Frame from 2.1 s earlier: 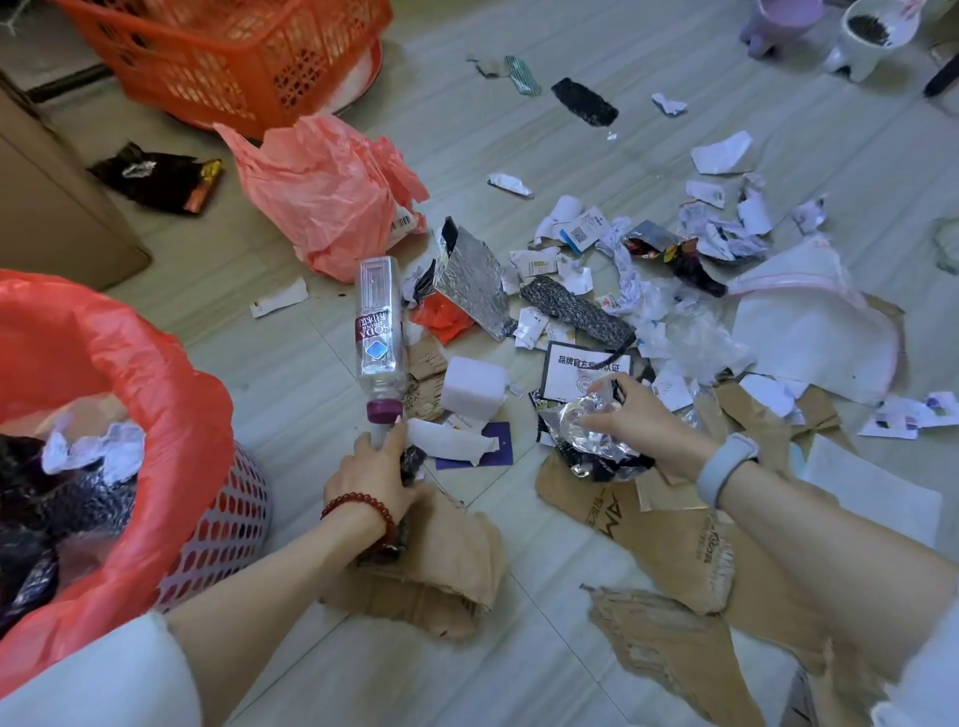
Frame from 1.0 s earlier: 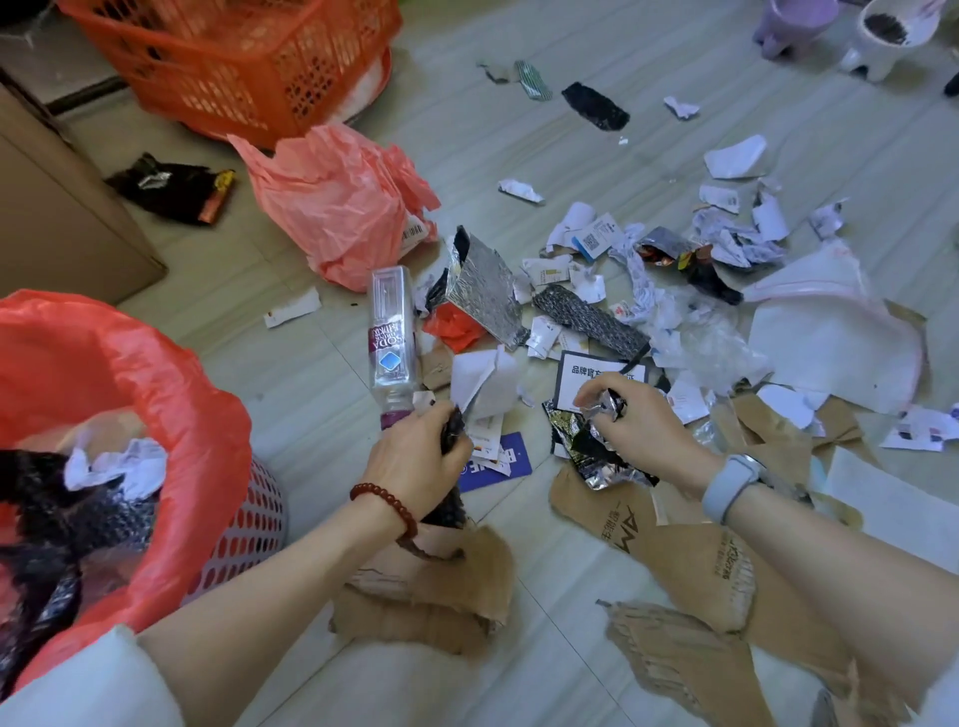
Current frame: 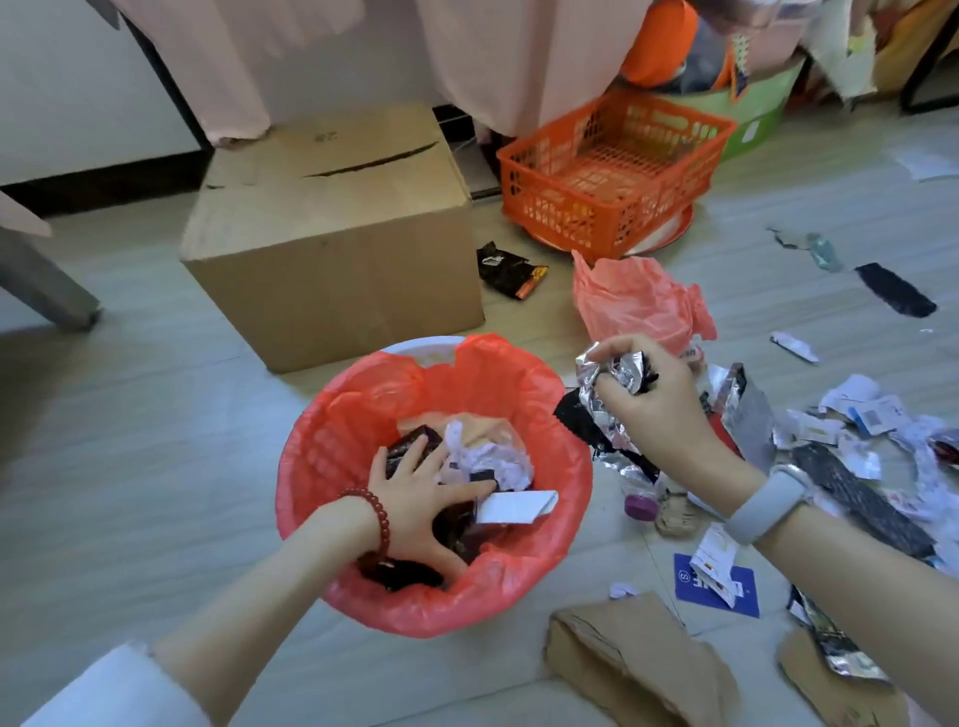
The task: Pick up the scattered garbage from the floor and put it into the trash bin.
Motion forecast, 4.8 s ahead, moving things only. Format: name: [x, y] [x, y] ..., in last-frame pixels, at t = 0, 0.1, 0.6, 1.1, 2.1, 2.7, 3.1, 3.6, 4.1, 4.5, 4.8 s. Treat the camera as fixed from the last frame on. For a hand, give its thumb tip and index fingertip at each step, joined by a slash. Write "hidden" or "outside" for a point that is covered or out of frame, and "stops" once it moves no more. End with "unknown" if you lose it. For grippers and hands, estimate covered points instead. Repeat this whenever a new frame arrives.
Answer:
crumpled silver foil sheet: [607, 405] [565, 392] [396, 514] [400, 512] [461, 493] [462, 501] stops
crumpled black wrapper: [420, 517] [405, 543] hidden hidden hidden hidden hidden hidden hidden hidden hidden
blue card with white paper tags: [715, 580] [715, 580] [715, 580] [715, 580] [715, 580] [715, 580] [715, 580] [687, 586] [735, 476] [566, 360] [480, 469]
left hand: [460, 572]/[492, 478] [450, 545]/[479, 452] [341, 428]/[334, 372] [343, 415]/[338, 366] [510, 534]/[512, 478] [552, 373]/[555, 367] [687, 532]/[703, 521] [629, 587]/[624, 578] [721, 452]/[726, 450] [491, 317]/[499, 319] [463, 349]/[465, 351]
right hand: [598, 378]/[586, 364] [544, 363]/[541, 346] [404, 565]/[374, 507] [410, 561]/[379, 482] [548, 437]/[534, 368] [644, 375]/[625, 353] [755, 513]/[734, 505] [720, 598]/[719, 560] [760, 468]/[759, 481] [609, 340]/[622, 366] [596, 351]/[587, 380]

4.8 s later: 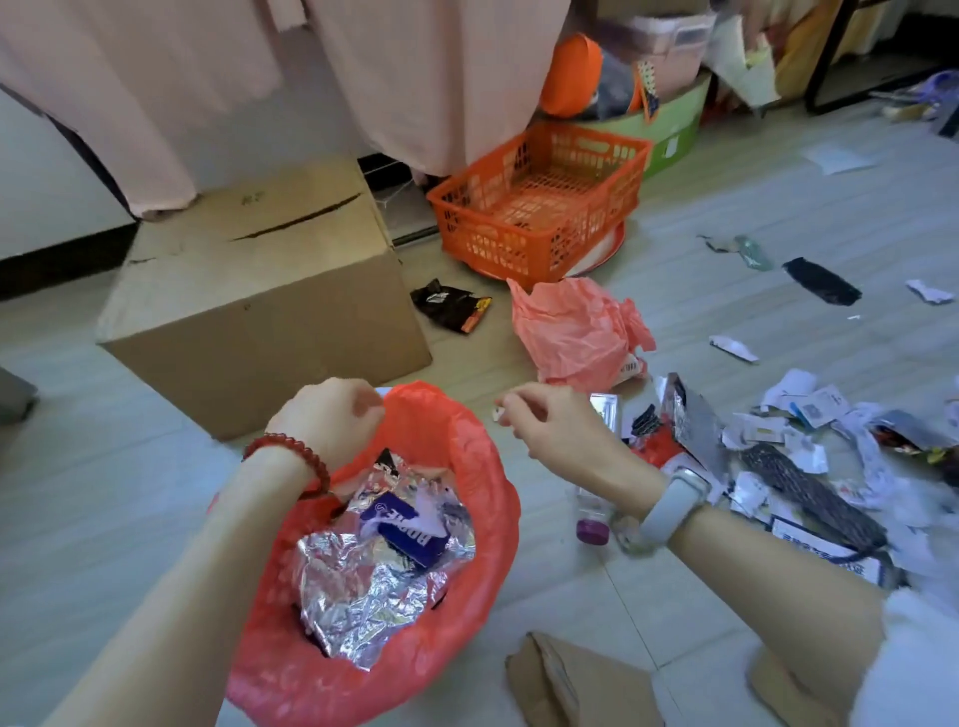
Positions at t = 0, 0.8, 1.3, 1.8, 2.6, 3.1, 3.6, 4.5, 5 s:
black foil pouch: [807, 641] [807, 641] [790, 639] [719, 592] [643, 693] [635, 671] [711, 628] [657, 440] [352, 547]
white printed card with black border: [824, 552] [811, 564] [812, 579] [875, 599] [850, 696] [827, 726] [867, 629] [824, 405] [412, 424]
left hand: [374, 404]/[381, 404] [749, 604]/[733, 565] [744, 608]/[721, 582] [682, 564]/[698, 556] [661, 708]/[698, 636] [622, 631]/[658, 624] [694, 570]/[748, 532] [660, 397]/[669, 375] [334, 491]/[334, 450]
right hand: [503, 391]/[502, 420] [830, 583]/[842, 533] [846, 578]/[868, 529] [922, 590]/[906, 568] [861, 660]/[857, 633] [835, 669]/[815, 636] [900, 614]/[908, 619] [834, 427]/[820, 409] [428, 418]/[432, 411]

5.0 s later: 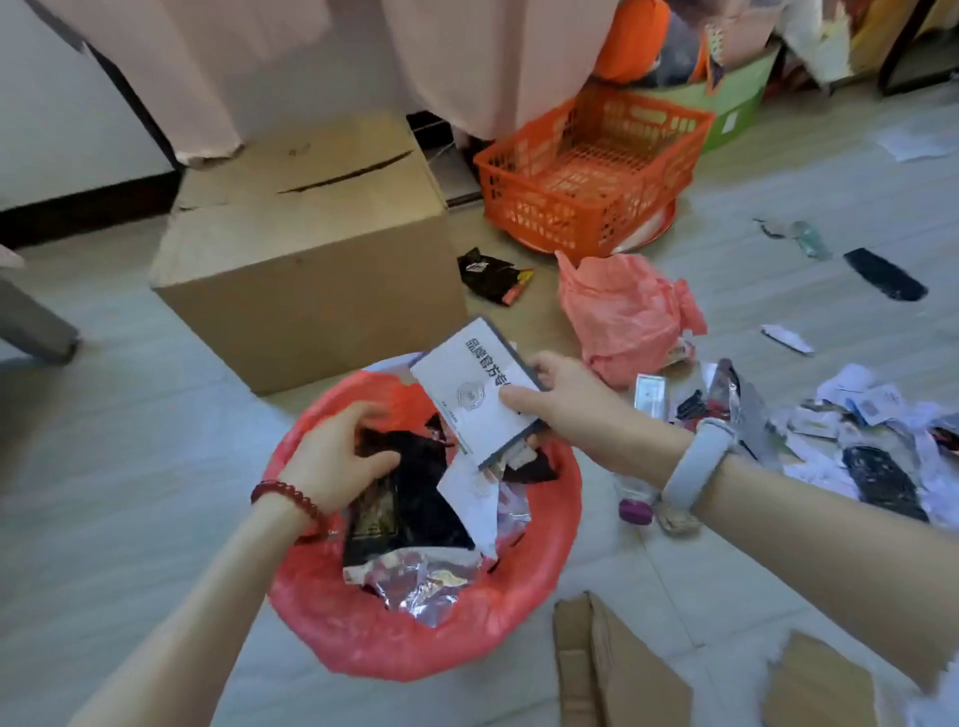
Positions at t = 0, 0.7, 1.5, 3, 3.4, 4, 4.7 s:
black foil pouch: [402, 507] [370, 522] [370, 522] [370, 522] hidden hidden hidden
white printed card with black border: [477, 390] [447, 479] [447, 479] [447, 479] [447, 479] hidden hidden
flat silver foil bag: [746, 412] [746, 412] [735, 438] hidden hidden hidden hidden
white foam block: [722, 476] [722, 476] hidden [689, 531] [767, 539] [802, 543] [805, 543]
red plastic scrap: [698, 440] [698, 440] [698, 440] [698, 440] [698, 440] [719, 466] hidden
thin black textured strip: hidden hidden hidden [754, 438] [754, 438] [765, 455] [739, 472]
clear soda bottle with purple cap: [643, 447] [643, 447] hidden [641, 427] stops
left hand: [395, 451]/[394, 410] [620, 381]/[619, 364] [784, 469]/[707, 349] [664, 475]/[631, 470] [693, 472]/[676, 477] [738, 455]/[764, 426] [697, 482]/[711, 478]
right hand: [499, 384]/[502, 378] [700, 395]/[686, 375] [787, 432]/[784, 448] [706, 553]/[700, 512] [784, 560]/[777, 512] [803, 549]/[809, 531] [801, 548]/[809, 528]

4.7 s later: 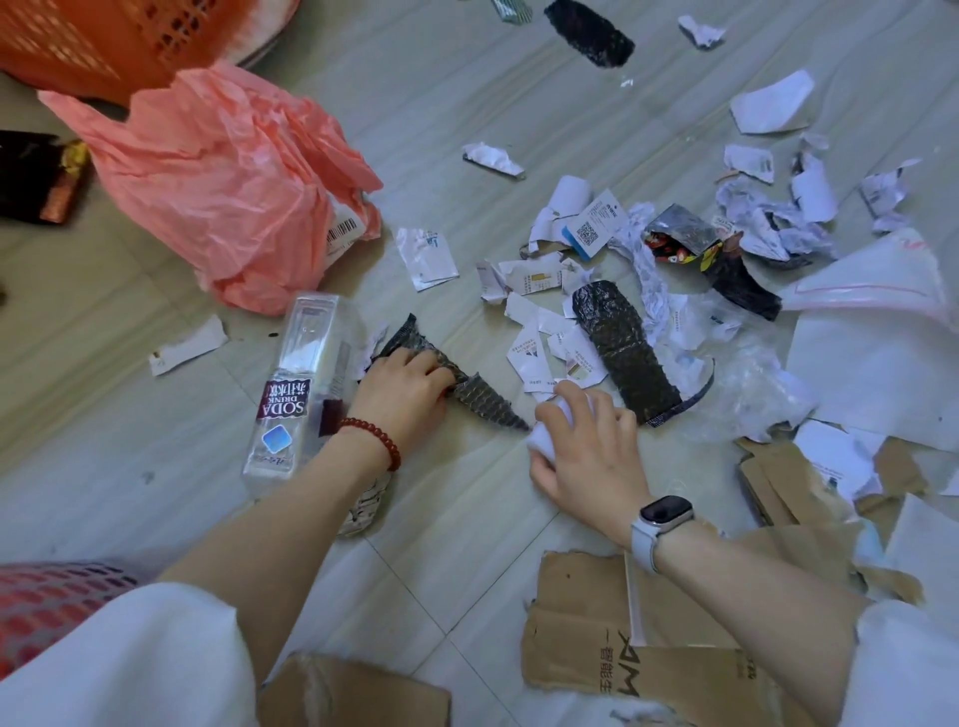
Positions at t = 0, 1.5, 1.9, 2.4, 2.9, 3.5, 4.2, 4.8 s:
white foam block: [551, 429] outside outside outside outside stops
thin black textured strip: [462, 381] outside stops
bunch of white paper scraps: [548, 351] [548, 351] [548, 351] [548, 351] [548, 351] [535, 343] [508, 403] [533, 385]
left hand: [424, 408]/[437, 398] outside outside outside [23, 408]/[103, 345] [403, 417]/[402, 353] [438, 428]/[456, 400] [429, 414]/[442, 387]
right hand: [542, 447]/[549, 416] outside outside outside [364, 298]/[315, 312] [514, 392]/[516, 330] [529, 415]/[511, 370] [540, 395]/[544, 396]

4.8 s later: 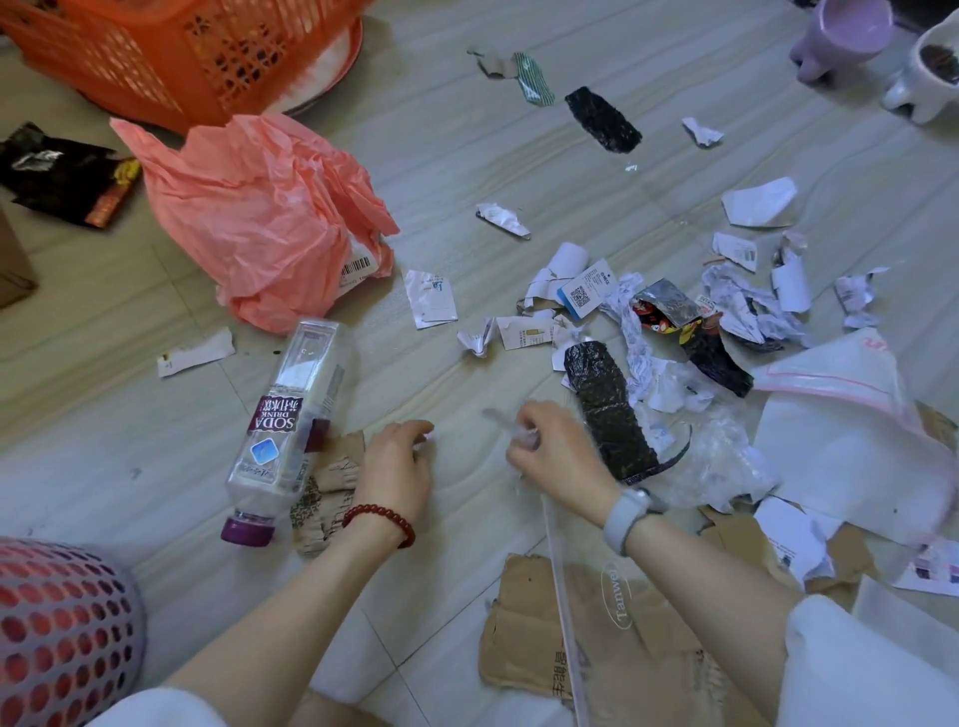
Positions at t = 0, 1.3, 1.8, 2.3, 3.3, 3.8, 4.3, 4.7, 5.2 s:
clear zip bag: [622, 615] [633, 645] [421, 417] hidden outside outside outside outside hidden
bunch of white paper scraps: [512, 430] [608, 636] [584, 281] hidden outside outside outside outside hidden
wide black bubble wrap piece: [610, 409] [610, 409] [610, 409] [610, 409] [610, 409] [610, 409] [610, 409] [610, 409] [592, 371]
left hand: [411, 445]/[427, 421] [544, 500]/[545, 475] [343, 276]/[349, 290] unknown
right hand: [518, 440]/[520, 442] [662, 624]/[637, 608] [559, 292]/[560, 335] unknown

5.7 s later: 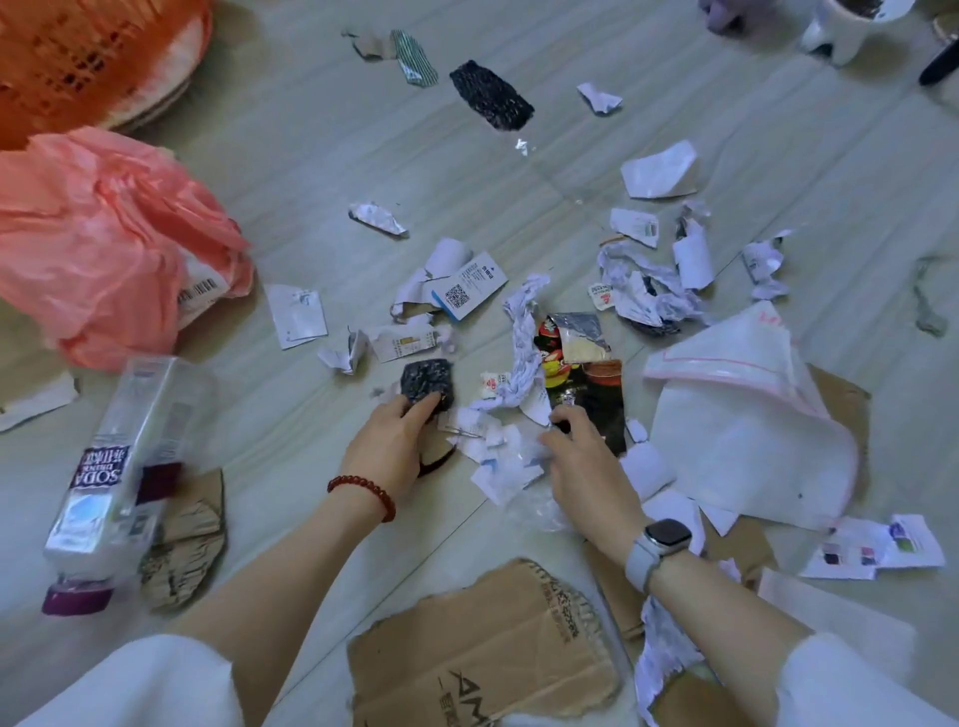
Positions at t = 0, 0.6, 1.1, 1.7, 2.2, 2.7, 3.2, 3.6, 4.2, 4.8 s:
wide black bubble wrap piece: [427, 385] [500, 440] [507, 461] [522, 495] [499, 459] [500, 454] [474, 445] [393, 486] hidden hidden
colorful snack wrapper with crumpled plastic: [580, 375] [567, 339] [560, 404] [560, 446] [554, 454] [582, 441] [546, 460] [499, 481] hidden hidden
left hand: [408, 434]/[434, 385] [526, 492]/[490, 404] [487, 479]/[489, 465] [492, 482]/[541, 444] [498, 474]/[508, 452] [514, 493]/[502, 438] [448, 464]/[460, 420] [393, 489]/[392, 481] unknown
right hand: [561, 453]/[547, 438] [536, 388]/[535, 342] [587, 457]/[562, 431] [580, 448]/[576, 419] [530, 494]/[534, 438] [577, 444]/[583, 447] [550, 506]/[529, 451] [509, 485]/[493, 458] unknown

